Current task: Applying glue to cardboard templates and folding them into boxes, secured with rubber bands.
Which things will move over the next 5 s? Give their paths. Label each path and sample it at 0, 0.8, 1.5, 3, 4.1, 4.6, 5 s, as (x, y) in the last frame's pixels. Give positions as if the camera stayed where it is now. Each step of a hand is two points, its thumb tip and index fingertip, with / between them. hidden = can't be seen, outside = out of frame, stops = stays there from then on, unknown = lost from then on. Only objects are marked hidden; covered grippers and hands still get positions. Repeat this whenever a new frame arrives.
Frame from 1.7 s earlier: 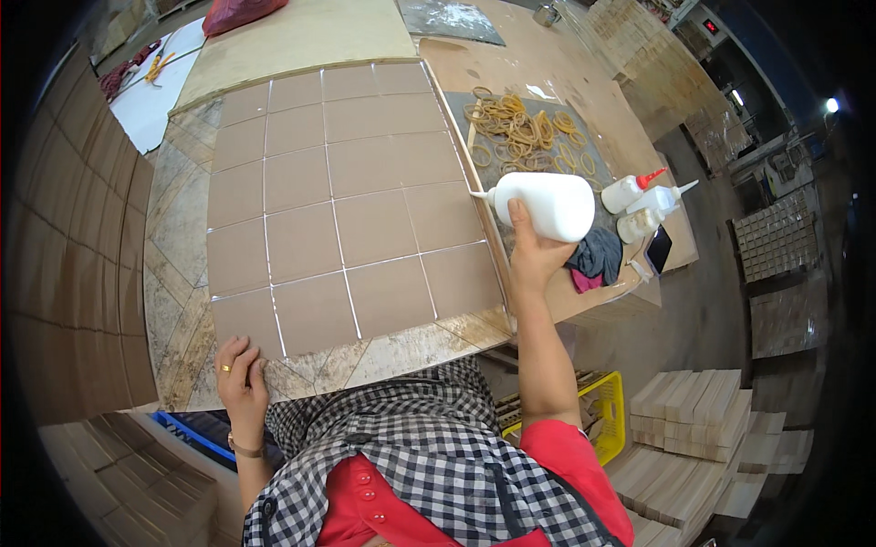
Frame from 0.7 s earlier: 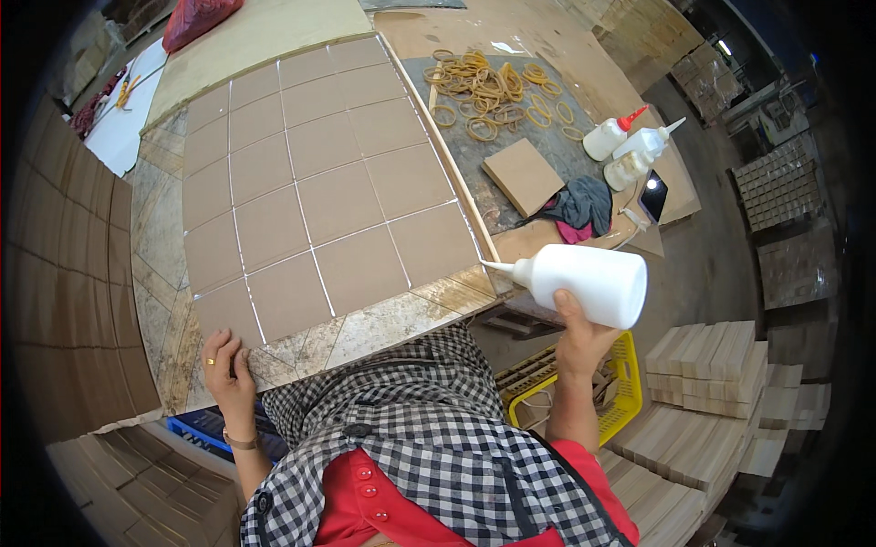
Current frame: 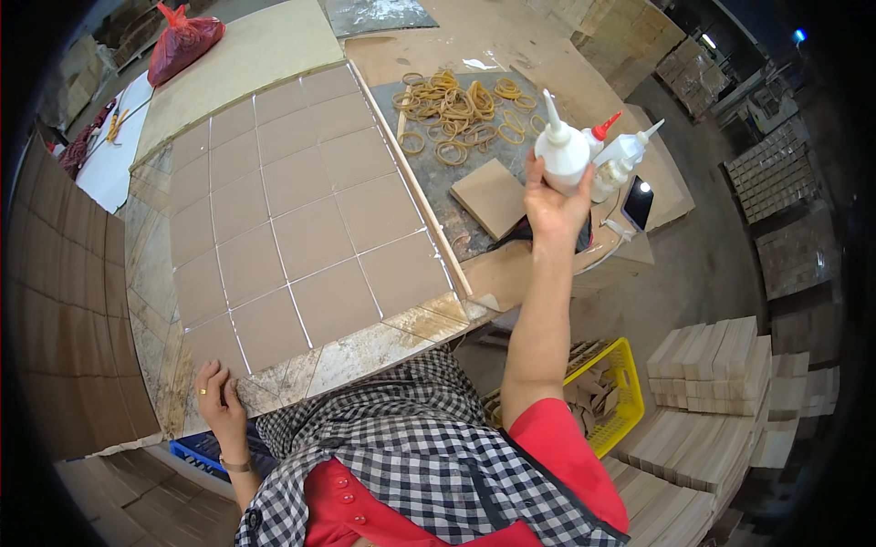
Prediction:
large white glue bottle: (563, 155) (546, 136) stops
four-panel cardboard box template: (301, 313) (301, 313) (301, 313) (300, 341) (302, 372) (297, 381) (295, 386)
square cardboard base panel: (490, 197) (490, 197) (490, 197) (496, 194) (219, 376) (215, 388) (218, 388)
left hand: (228, 381)/(225, 373) (223, 389)/(215, 369) (227, 385)/(222, 362) (257, 435)/(245, 419) (287, 452)/(268, 448) (249, 421)/(248, 406) (252, 425)/(252, 415)
right hand: (594, 167)/(565, 146) (565, 162)/(541, 156) (527, 159)/(531, 150) (504, 203)/(521, 146) (289, 341)/(264, 343) (279, 372)/(261, 369) (287, 378)/(262, 373)

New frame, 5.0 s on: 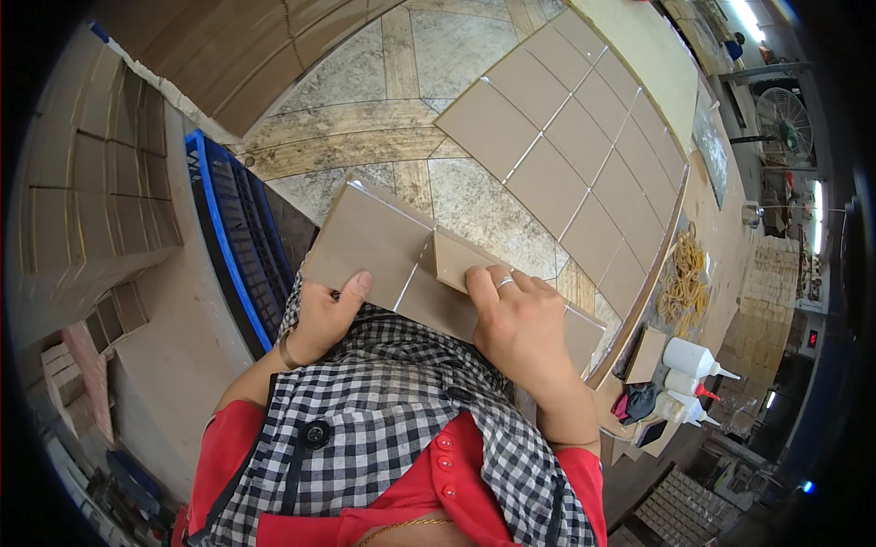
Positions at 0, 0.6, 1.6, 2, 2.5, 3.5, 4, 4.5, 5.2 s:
four-panel cardboard box template: (445, 297) (458, 300) (474, 306) (490, 324) (546, 322) (562, 326) (562, 327) (566, 326) (556, 298)
square cardboard base panel: (465, 261) (477, 246) (448, 241) (481, 257) (567, 276) (580, 281) (583, 282) (588, 284) hidden
left hand: (367, 276)/(370, 264) (412, 306)/(424, 256) (387, 297)/(396, 288) (405, 301)/(420, 288) (474, 306)/(511, 261) (515, 350)/(540, 253) (574, 274)/(551, 258) (578, 272)/(558, 256) (547, 285)/(556, 222)
right hand: (482, 307)/(483, 285) (508, 271)/(504, 254) (516, 390)/(505, 399) (543, 401)/(559, 390) (573, 374)/(601, 359) (581, 374)/(595, 365) (574, 368)/(592, 359) (581, 365)/(606, 354) (546, 354)/(542, 312)

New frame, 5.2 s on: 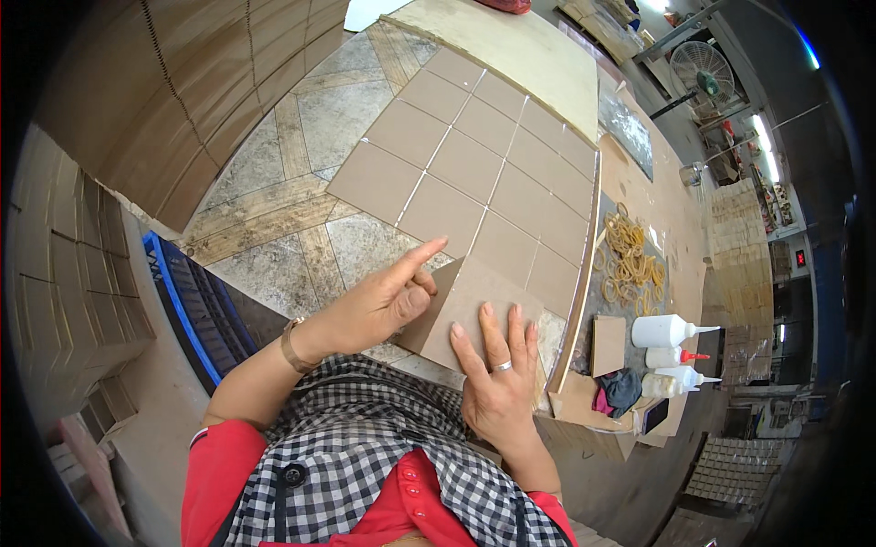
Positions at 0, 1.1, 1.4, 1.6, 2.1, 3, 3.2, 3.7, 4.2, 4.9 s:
four-panel cardboard box template: (468, 315) (478, 328) (484, 329) (498, 330) (482, 350) (455, 330) (454, 336) (430, 344) (426, 337) (502, 301)
square cardboard base panel: hidden hidden hidden hidden hidden hidden hidden (427, 342) (432, 339) (528, 283)
yellow rubber band: hidden (603, 290) (605, 287) (633, 283) (471, 272) (471, 295) (470, 301) (421, 399) hidden hidden
gray and pink cloth: (617, 392) (617, 392) (617, 392) (617, 392) (617, 392) (617, 392) (617, 392) (617, 392) (617, 392) (519, 344)
left hand: (428, 301)/(442, 245) (419, 384)/(438, 292) (413, 379)/(438, 285) (426, 350)/(440, 265) (467, 292)/(478, 239) (425, 266)/(432, 268) (423, 267)/(441, 257) (383, 278)/(412, 252) (373, 350)/(399, 307) (505, 334)/(493, 304)
right hand: (476, 370)/(451, 330) (615, 298)/(617, 294) (609, 291)/(611, 287) (622, 287)/(625, 285) (482, 275)/(489, 260) (502, 308)/(500, 302) (510, 311)/(507, 290) (501, 311)/(498, 293) (619, 349)/(635, 345) (505, 368)/(537, 359)

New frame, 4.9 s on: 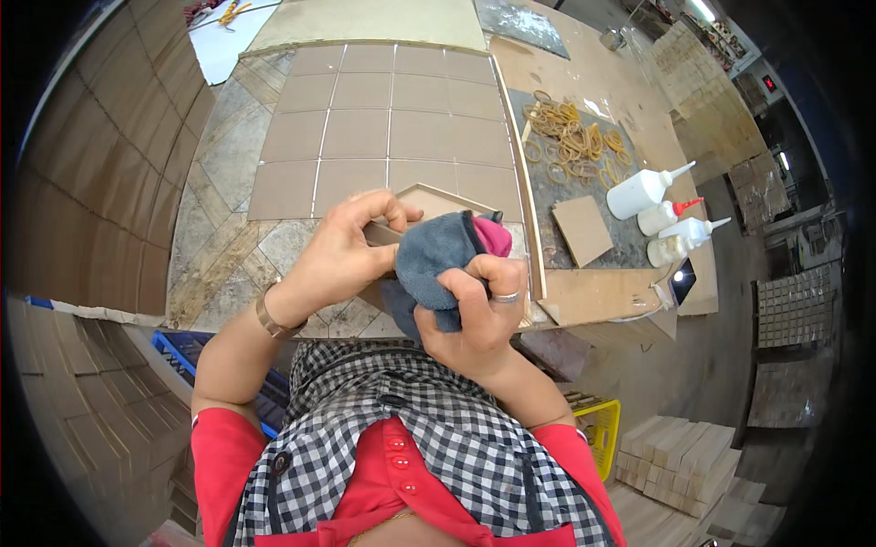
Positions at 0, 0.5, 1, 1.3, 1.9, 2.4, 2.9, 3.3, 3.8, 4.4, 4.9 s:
four-panel cardboard box template: (411, 232) (446, 245) (449, 258) (439, 246) (374, 286) (370, 293) (378, 281) (378, 281) (378, 281) (378, 287) (354, 291)
square cardboard base panel: (431, 205) (454, 231) (451, 253) (423, 208) (375, 289) (378, 286) (375, 286) (373, 286) (373, 286) (377, 289) (361, 295)
yellow rubber band: hidden (438, 277) (437, 261) (437, 251) hidden hidden hidden hidden hidden hidden hidden
yellow rubber band: hidden hidden hidden hidden hidden (564, 180) (378, 264) (391, 320) (378, 234) hidden hidden
gray and pink cloth: (443, 265) (482, 351) (477, 321) (464, 331) (638, 268) (624, 260) stops
left hand: (420, 262)/(395, 240) (421, 245)/(391, 224) (435, 310)/(427, 297) (409, 256)/(388, 249) (319, 295)/(327, 285) (303, 295)/(313, 277) (377, 294)/(378, 250) (305, 315)/(309, 263) (316, 248)/(325, 210) (332, 308)/(325, 231) (338, 368)/(320, 358)
right hand: (437, 294)/(450, 271) (495, 347)/(502, 337) (487, 323)/(497, 309) (481, 308)/(486, 294) (598, 217)/(607, 215) (565, 176)/(573, 178) (392, 266)/(397, 254) (477, 313)/(481, 288) (452, 228)/(432, 226) (579, 182)/(572, 181) (576, 185)/(578, 177)

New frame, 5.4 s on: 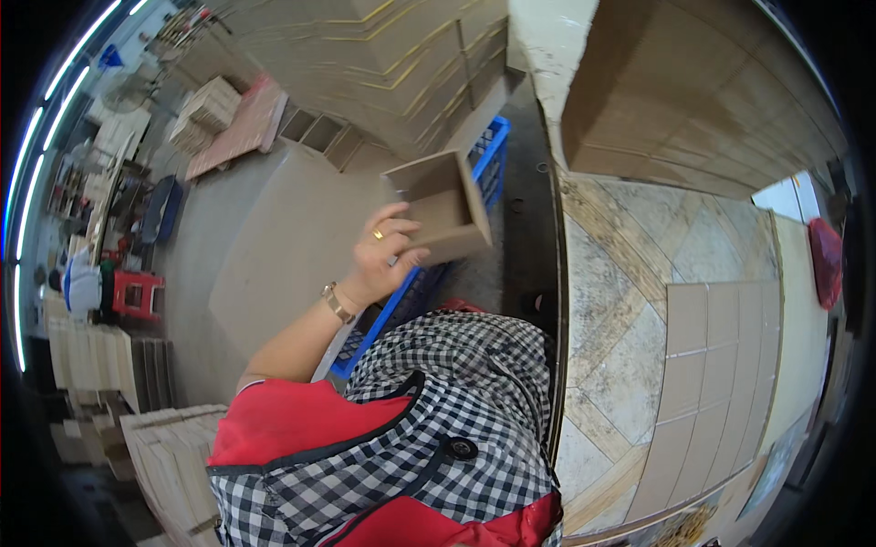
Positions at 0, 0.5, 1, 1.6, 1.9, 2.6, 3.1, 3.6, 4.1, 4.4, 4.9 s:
four-panel cardboard box template: (441, 208) (358, 161) (349, 150) (412, 173) stops
four-panel cardboard box template: (676, 416) (676, 416) (676, 416) (676, 416) (676, 416) (691, 423) (665, 414) (585, 410) (577, 394) (586, 392) (595, 398)
square cardboard base panel: hidden hidden hidden outside outside outside outside (647, 417) (628, 368) (635, 366) (646, 366)
left hand: (421, 255)/(410, 251) (370, 179)/(363, 181) (365, 174)/(356, 177) (428, 185)/(425, 159) (639, 333)/(677, 338) (699, 312)/(684, 317) (668, 285)/(670, 298) (550, 296)/(562, 299) (556, 301)/(569, 297) (564, 327)/(578, 315) (576, 371)/(620, 337)
right hand: (560, 488)/(588, 490) (523, 479)/(550, 482) (535, 473)/(563, 476) outside outside outside outside (626, 465)/(643, 436) (612, 404)/(621, 396) (619, 410)/(631, 392) (640, 400)/(649, 384)

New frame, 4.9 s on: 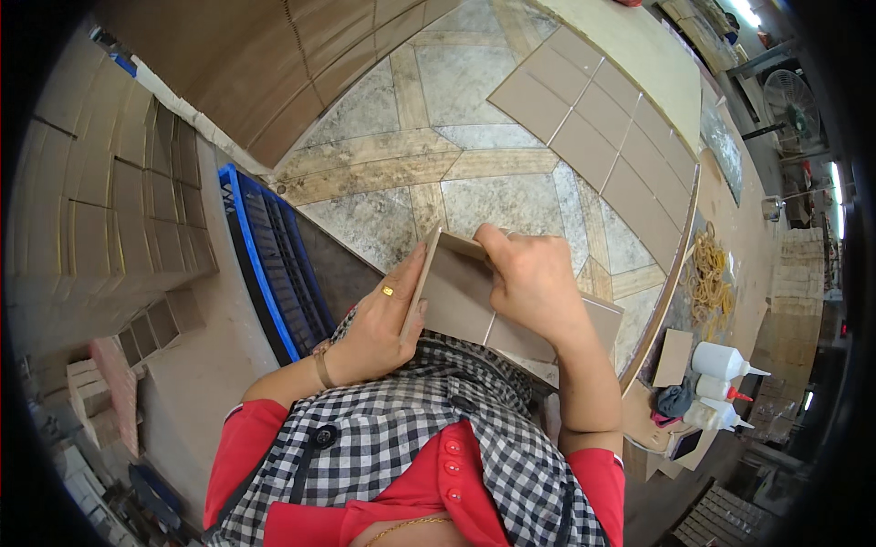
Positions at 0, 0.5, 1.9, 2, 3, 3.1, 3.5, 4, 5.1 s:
four-panel cardboard box template: (465, 301) (492, 327) (581, 332) (574, 332) (590, 317) (568, 312) (574, 310) (585, 310) (584, 325)
square cardboard base panel: (464, 246) (458, 263) (584, 284) (577, 284) (589, 273) (578, 265) hidden hidden hidden
yellow rubber band: hidden hidden hidden hidden hidden hidden hidden (702, 314) (561, 254)
left hand: (420, 306)/(417, 249) (396, 300)/(404, 275) (535, 324)/(556, 244) (543, 323)/(561, 239) (550, 248)/(549, 191) (555, 257)/(555, 196) (549, 326)/(576, 281) (543, 317)/(550, 266) (560, 245)/(551, 247)
right hand: (501, 265)/(491, 248) (518, 410)/(513, 424) (589, 375)/(595, 363) (588, 375)/(593, 363) (584, 354)/(619, 320) (596, 345)/(620, 301) (543, 376)/(596, 307) (701, 329)/(704, 323) (604, 261)/(617, 250)

